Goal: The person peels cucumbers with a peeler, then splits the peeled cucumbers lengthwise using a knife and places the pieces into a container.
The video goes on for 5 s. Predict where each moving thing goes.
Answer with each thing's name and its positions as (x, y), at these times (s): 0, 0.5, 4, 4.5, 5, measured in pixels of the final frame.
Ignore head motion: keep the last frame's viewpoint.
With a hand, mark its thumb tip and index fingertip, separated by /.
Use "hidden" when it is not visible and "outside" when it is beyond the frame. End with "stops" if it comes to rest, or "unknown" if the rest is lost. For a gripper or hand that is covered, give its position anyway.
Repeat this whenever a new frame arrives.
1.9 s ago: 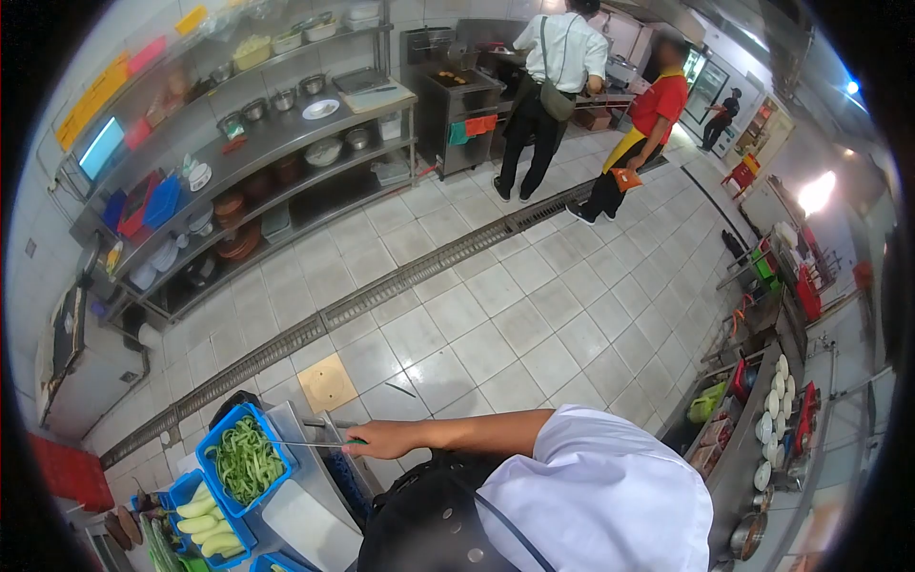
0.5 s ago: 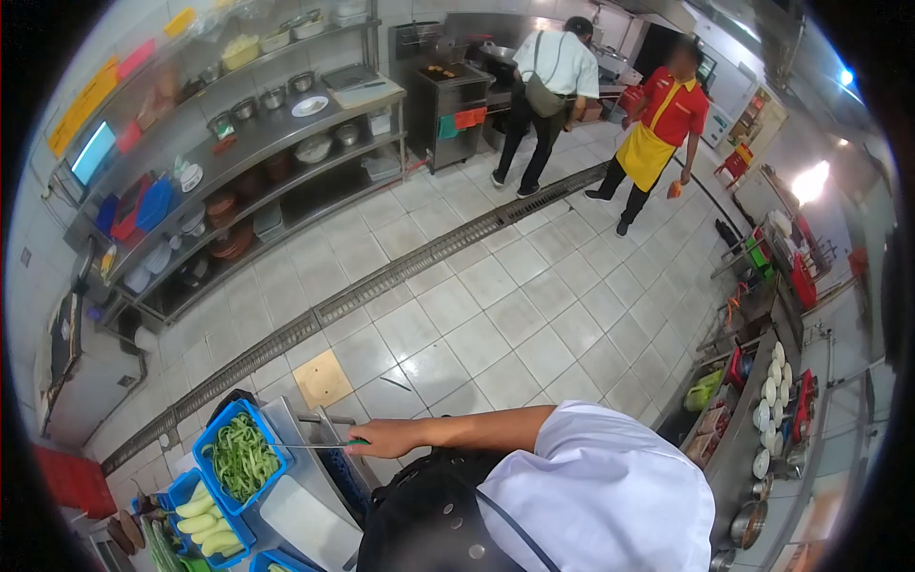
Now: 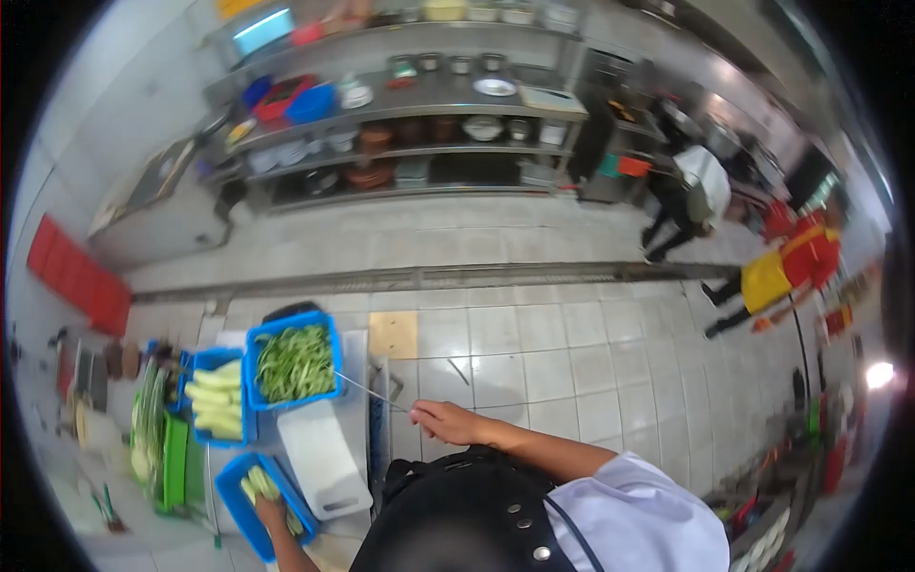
green-handled knife: (386, 400) (381, 418) (354, 440) (345, 455) (367, 434)
bunch of cucumber spears: (269, 496) (270, 498) (249, 481) (262, 500) (253, 504)
left hand: (281, 495)/(262, 493) (284, 496)/(265, 492) (265, 495)/(241, 497) (262, 492)/(240, 498) (248, 503)/(205, 507)
right hand: (411, 419)/(417, 426) (404, 438)/(410, 429) (380, 461)/(384, 448) (364, 476)/(368, 468) (394, 451)/(404, 454)

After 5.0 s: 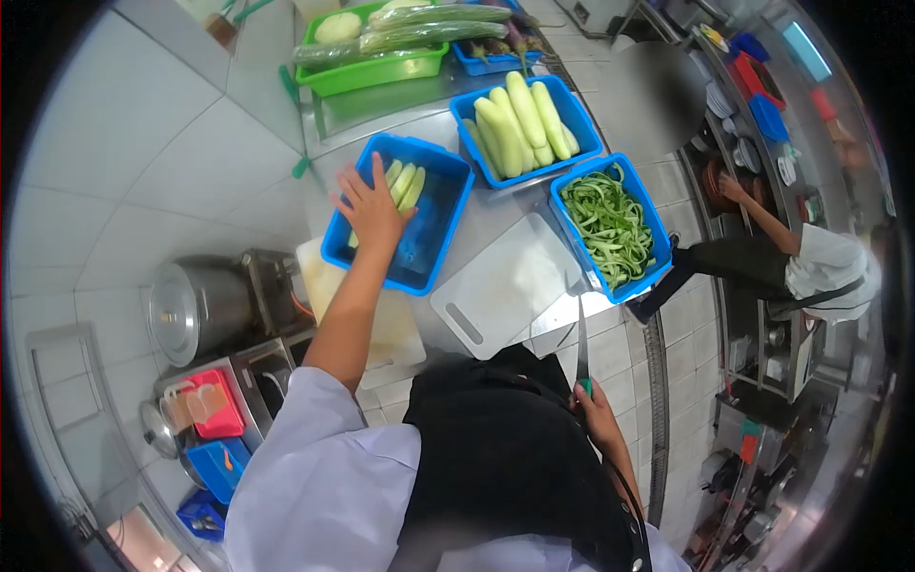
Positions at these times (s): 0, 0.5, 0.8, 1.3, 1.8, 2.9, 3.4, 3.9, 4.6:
green-handled knife: (582, 347) (592, 331) (618, 334) (702, 350) (584, 212) (536, 287) (529, 282) (522, 282) (521, 278)
peeled cucumber: (499, 137) (499, 137) (505, 132) (539, 144) (510, 267) (469, 229) (464, 228) (447, 227) (473, 235)
bunch of cucumber spears: (390, 197) (384, 193) (375, 213) stops
left hand: (408, 206)/(374, 152) (412, 189)/(378, 144) (524, 138)/(491, 121) (521, 108)/(549, 125) (465, 241)/(495, 212) (432, 209)/(431, 195) (427, 209)/(428, 197) (401, 211)/(396, 193) (427, 206)/(431, 189)
right hand: (578, 385)/(575, 393) (604, 357)/(602, 351) (625, 348)/(632, 357) (707, 320)/(697, 331) (596, 304)/(581, 290) (587, 330)/(580, 357) (582, 335)/(575, 354) (581, 340)/(578, 355) (574, 333)/(573, 347)

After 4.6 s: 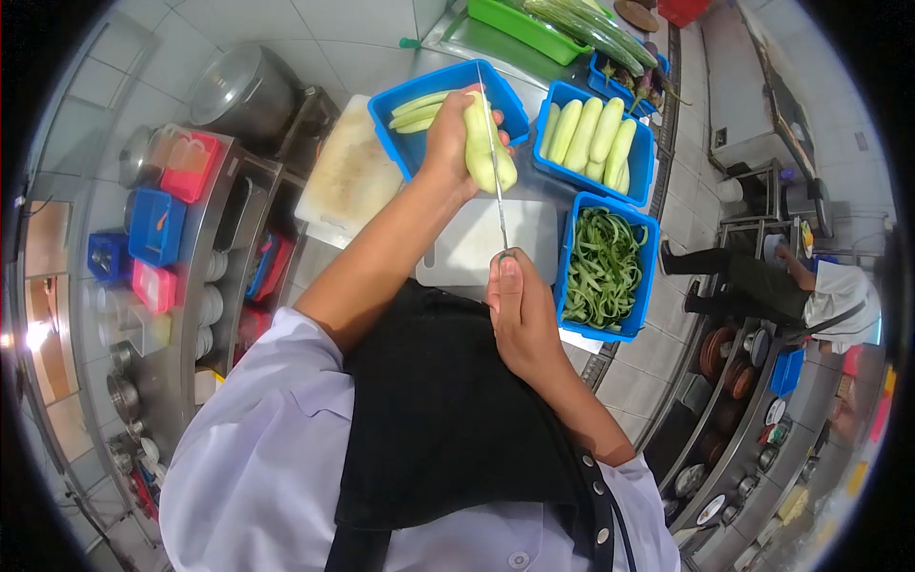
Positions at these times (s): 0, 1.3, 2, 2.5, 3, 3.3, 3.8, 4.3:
green-handled knife: (496, 179) (493, 165) (486, 184) (494, 179) (492, 179) (490, 176) (466, 180) (463, 213)
peeled cucumber: (488, 146) (495, 179) (486, 181) (496, 190) (499, 197) (501, 206) (477, 234) (469, 254)
left hand: (471, 93)/(484, 91) (479, 127)/(493, 124) (469, 137)/(486, 134) (469, 136)/(493, 134) (473, 148)/(493, 147) (478, 153)/(499, 153) (506, 185)/(481, 183) (498, 255)/(493, 258)
right hand: (505, 258)/(495, 283) (504, 239)/(494, 260) (501, 258)/(496, 277) (500, 248)/(494, 263) (501, 246)/(494, 248) (503, 242)/(494, 239) (506, 255)/(514, 261) (498, 272)/(511, 273)

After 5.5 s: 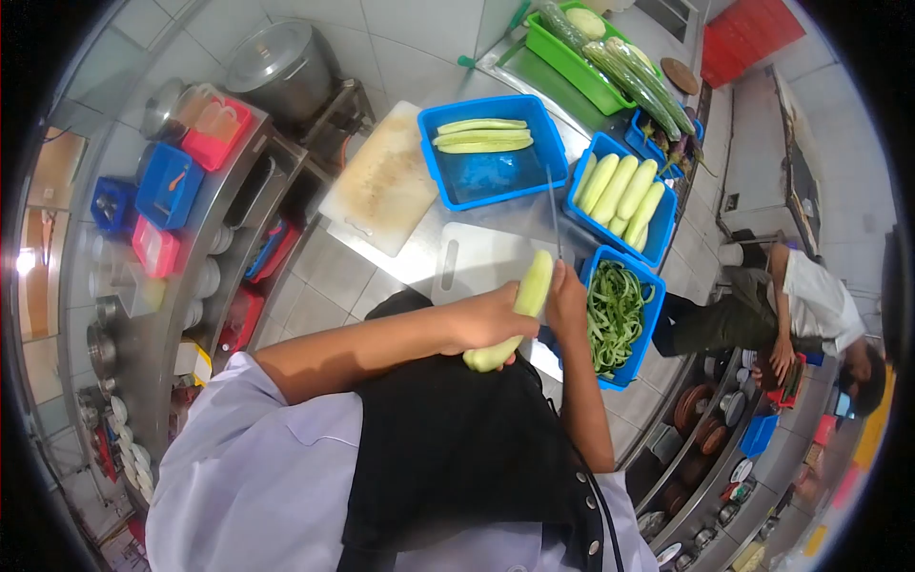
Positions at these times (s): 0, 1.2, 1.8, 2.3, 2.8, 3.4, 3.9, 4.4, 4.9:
green-handled knife: (556, 229) (552, 254) (536, 173) (537, 184) (561, 187) (565, 182) (559, 178) stops
peeled cucumber: (520, 315) (485, 240) (529, 154) (525, 154) (553, 171) (552, 178) (544, 184) (548, 188) (555, 210)
peeled cucumber half: hidden (527, 286) (518, 303) stops
left hand: (538, 328)/(528, 308) (500, 222)/(507, 236) (535, 134)/(549, 148) (523, 129)/(537, 138) (561, 149)/(568, 154) (541, 108)/(535, 114) (513, 121)/(523, 130) (507, 115)/(516, 123) (512, 125)/(539, 144)
right hand: (557, 261)/(553, 272) (536, 284)/(543, 289) (522, 243)/(501, 266) (524, 247)/(516, 259) (554, 254)/(552, 241) (562, 266)/(571, 224) (550, 255)/(539, 247) (547, 249)/(542, 240) (544, 250)/(540, 239)

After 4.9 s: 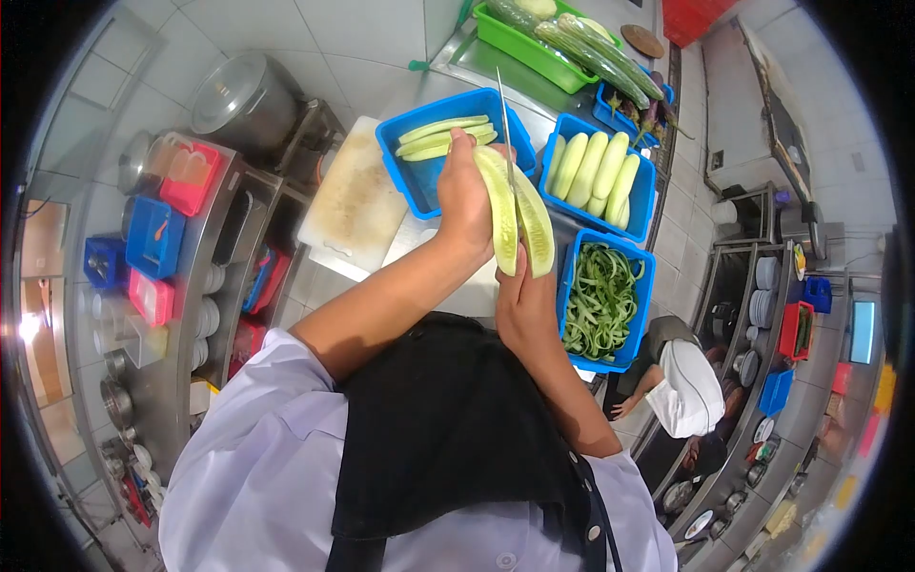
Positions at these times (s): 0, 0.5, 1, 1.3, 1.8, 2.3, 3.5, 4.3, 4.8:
green-handled knife: (510, 174) (507, 170) (504, 168) (503, 167) (495, 157) (466, 146) (437, 135) (440, 127) (476, 116)
peeled cucumber: (513, 209) (516, 223) (514, 232) (517, 241) (510, 239) (486, 209) (447, 171) (445, 159) (451, 149)
left hand: (454, 130)/(486, 143) (465, 136)/(493, 153) (474, 144)/(510, 162) (478, 152)/(512, 165) (479, 154)/(515, 157) (465, 143)/(488, 140) (435, 136)/(453, 132) (440, 131)/(471, 143) (483, 157)/(482, 151)
right hand: (508, 251)/(504, 240) (510, 257)/(506, 235) (510, 245)/(506, 216) (491, 257)/(508, 210) (499, 240)/(505, 211) (476, 201)/(474, 188) (434, 189)/(441, 159) (451, 165)/(468, 153) (493, 149)/(510, 146)

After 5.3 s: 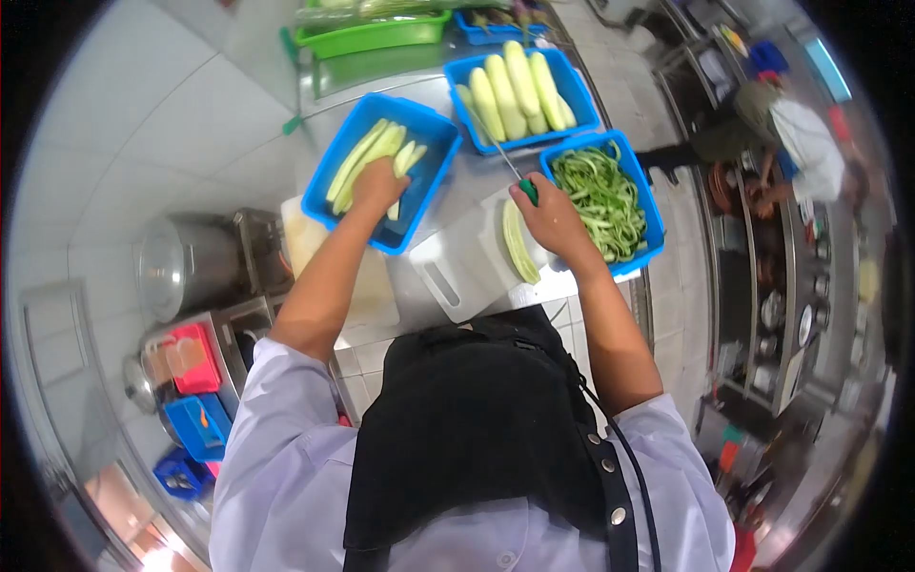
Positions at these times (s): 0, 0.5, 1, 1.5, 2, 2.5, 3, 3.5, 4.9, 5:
green-handled knife: (512, 167) (601, 237) (591, 283) (592, 291) (593, 298) (612, 286) (587, 220) (555, 190) (434, 229) (436, 227)
peeled cucumber half: (516, 242) (516, 242) (516, 242) (516, 242) (516, 242) (516, 242) (522, 242) (513, 237) (372, 202) (375, 200)
left hand: (408, 179)/(391, 172) (397, 170)/(383, 161) (407, 163)/(388, 141) unknown
right hand: (519, 188)/(527, 186) (589, 277)/(578, 278) (588, 311)/(584, 305) unknown

